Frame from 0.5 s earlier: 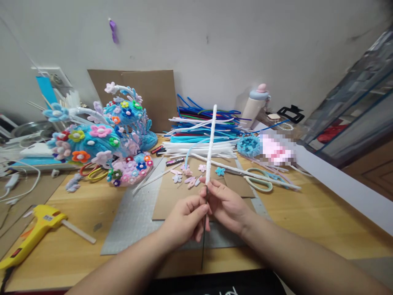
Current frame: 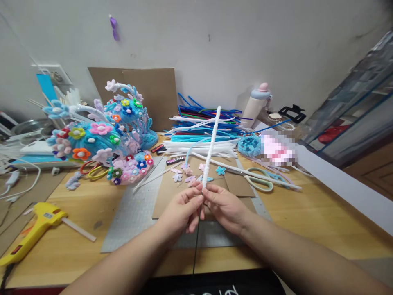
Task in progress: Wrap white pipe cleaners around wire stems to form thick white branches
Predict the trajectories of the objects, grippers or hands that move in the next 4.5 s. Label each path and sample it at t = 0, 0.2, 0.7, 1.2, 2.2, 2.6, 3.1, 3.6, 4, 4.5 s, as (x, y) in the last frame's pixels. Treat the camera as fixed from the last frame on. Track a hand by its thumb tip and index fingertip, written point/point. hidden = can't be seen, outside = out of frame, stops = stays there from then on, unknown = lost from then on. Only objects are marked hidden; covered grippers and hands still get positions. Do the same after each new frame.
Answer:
wire stem wrapped in white pipe cleaner: (204, 182) (205, 182) (204, 182) (207, 180) (211, 183) (209, 180) (206, 182) (205, 182) (188, 173) (192, 177)
left hand: (207, 196)/(205, 197) (207, 195)/(202, 206) (207, 198)/(203, 207) (206, 194)/(202, 204) (216, 213)/(211, 223) (208, 197)/(210, 203) (208, 199)/(204, 209) (207, 198)/(204, 205) (192, 184)/(189, 192) (194, 188)/(192, 197)
right hand: (201, 191)/(195, 190) (202, 189)/(196, 189) (202, 191)/(197, 194) (203, 188)/(200, 195) (209, 185)/(205, 187) (206, 188)/(200, 191) (203, 191)/(198, 196) (201, 192)/(196, 198) (197, 151)/(194, 151) (187, 142)/(187, 138)

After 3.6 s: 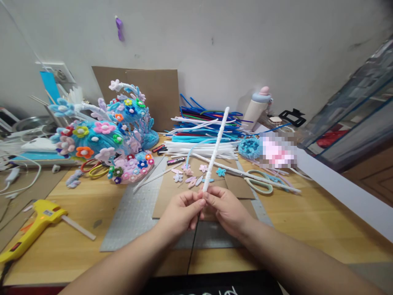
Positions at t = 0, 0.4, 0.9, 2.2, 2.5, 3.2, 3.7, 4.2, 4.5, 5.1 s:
wire stem wrapped in white pipe cleaner: (206, 183) (190, 173) (193, 177) (192, 176) (191, 177) (194, 178) (199, 179) (214, 188) (216, 190) (216, 191)
white pipe cleaner: hidden hidden hidden (209, 116) (230, 79) (237, 159) (228, 175) (228, 188) stops
left hand: (209, 199)/(204, 206) (194, 185)/(190, 192) (196, 188)/(193, 197) (194, 187)/(193, 195) (193, 187)/(192, 195) (194, 187)/(193, 198) (199, 192)/(197, 205) (204, 202)/(201, 214) (206, 207)/(208, 212) (207, 212)/(208, 212)
right hand: (202, 193)/(197, 198) (198, 152)/(195, 152) (189, 143)/(188, 138) (204, 113)/(204, 110) (227, 72)/(223, 70) (224, 175)/(216, 178) (214, 181)/(200, 178) (210, 194)/(209, 195) (210, 199)/(212, 199) (210, 200)/(212, 202)

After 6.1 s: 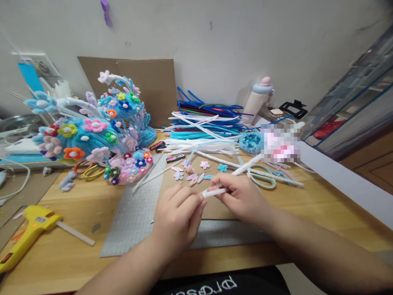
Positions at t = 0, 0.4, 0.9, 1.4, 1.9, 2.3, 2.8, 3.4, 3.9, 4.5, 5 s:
wire stem wrapped in white pipe cleaner: (224, 180) (223, 186) (220, 187) (220, 201) (221, 202) (220, 191) (221, 188) (202, 182) (204, 186) stops
white pipe cleaner: (232, 188) (231, 193) (229, 193) (229, 202) (230, 206) (230, 191) (230, 191) (227, 192) (227, 190) (226, 194) (225, 196)
left hand: (201, 204)/(206, 206) (202, 203)/(197, 208) (204, 206)/(205, 214) (212, 220)/(213, 225) (215, 222)/(211, 227) (208, 207)/(209, 214) (211, 211)/(210, 216) (202, 197)/(204, 198) (203, 197)/(205, 200) (207, 200)/(207, 204) (208, 199)/(204, 205)
right hand: (213, 191)/(212, 193) (210, 198)/(213, 201) (210, 201)/(211, 205) (215, 212)/(219, 215) (213, 217)/(219, 218) (215, 199)/(218, 201) (218, 197)/(218, 199) (219, 194)/(204, 191) (213, 196)/(212, 195) (210, 196)/(211, 197) (208, 198)/(212, 202)

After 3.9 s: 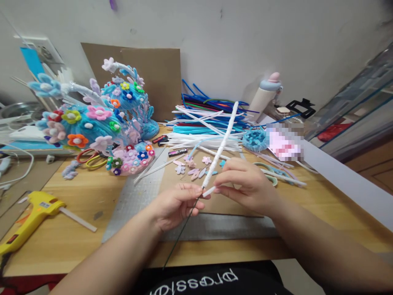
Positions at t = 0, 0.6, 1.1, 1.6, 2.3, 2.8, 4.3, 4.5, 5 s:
wire stem wrapped in white pipe cleaner: (207, 179) (208, 182) (208, 181) (210, 183) (226, 251) (207, 186) (205, 183) (194, 208) (207, 202)
white pipe cleaner: (230, 184) (229, 188) (228, 190) (303, 180) (216, 211) (265, 197) (253, 199) (252, 203) (249, 213)
left hand: (205, 190)/(207, 193) (209, 193)/(208, 197) (210, 192)/(206, 198) (196, 196)/(196, 202) (190, 248)/(196, 253) (196, 208)/(188, 213) (189, 195)/(190, 198) (191, 206)/(189, 213) (189, 213)/(190, 219)
right hand: (216, 189)/(214, 189) (212, 189)/(213, 190) (210, 191)/(214, 195) (233, 203)/(230, 206) (229, 193)/(207, 210) (220, 229)/(198, 215) (212, 222)/(203, 221) (212, 217)/(206, 219) (198, 204)/(197, 211)

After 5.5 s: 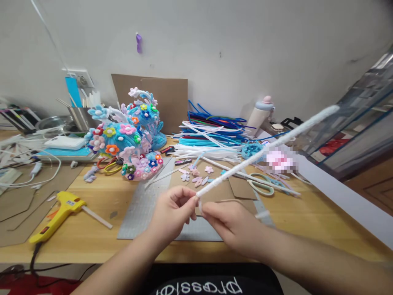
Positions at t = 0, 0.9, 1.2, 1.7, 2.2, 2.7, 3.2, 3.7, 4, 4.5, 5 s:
wire stem wrapped in white pipe cleaner: (209, 188) (216, 201) (219, 199) (216, 216) (224, 198) (217, 231) (220, 202) (217, 229) (222, 202) (218, 233) (227, 213)
white pipe cleaner: (239, 218) (229, 237) (222, 243) (166, 202) (176, 205) (177, 184) (181, 204) (188, 194) (190, 213) (186, 193) (195, 222)
left hand: (199, 198)/(197, 201) (197, 201)/(201, 201) (208, 204)/(209, 210) (200, 204)/(200, 212) (210, 213)/(211, 219) (203, 209)/(199, 215) (209, 225)/(211, 228) (205, 206)/(200, 213) (213, 222)/(210, 230) (202, 205)/(202, 214) (214, 231)/(209, 238)
right hand: (206, 216)/(206, 224) (207, 198)/(213, 204) (210, 190)/(216, 196) (216, 219)/(219, 229) (219, 199)/(220, 205) (215, 229)/(210, 234) (218, 201)/(212, 201) (220, 229)/(216, 231) (221, 204)/(214, 200) (223, 231)/(214, 235) (225, 213)/(211, 209)

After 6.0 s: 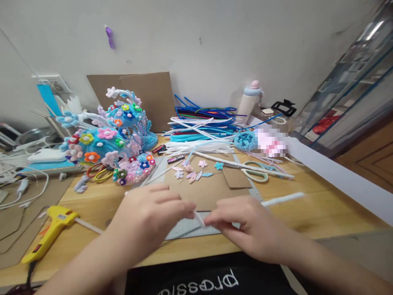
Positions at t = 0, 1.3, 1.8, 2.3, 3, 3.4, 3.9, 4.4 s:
wire stem wrapped in white pipe cleaner: (215, 220) (222, 209) (227, 202) (221, 202) (225, 201) (213, 202) (216, 210) (218, 212)
white pipe cleaner: (175, 206) (185, 219) (213, 229) (205, 223) (213, 225) (197, 207) (197, 211) (202, 215)
left hand: (188, 210)/(197, 212) (195, 221)/(195, 227) (211, 237)/(204, 250) (203, 225)/(200, 239) (209, 231)/(207, 241) (193, 207)/(194, 217) (193, 212)/(195, 220) (200, 215)/(200, 224)
right hand: (219, 224)/(204, 226) (224, 213)/(205, 213) (226, 207)/(207, 203) (228, 205)/(207, 201) (227, 206)/(204, 199) (232, 207)/(207, 202) (237, 211)/(210, 211) (240, 210)/(213, 211)

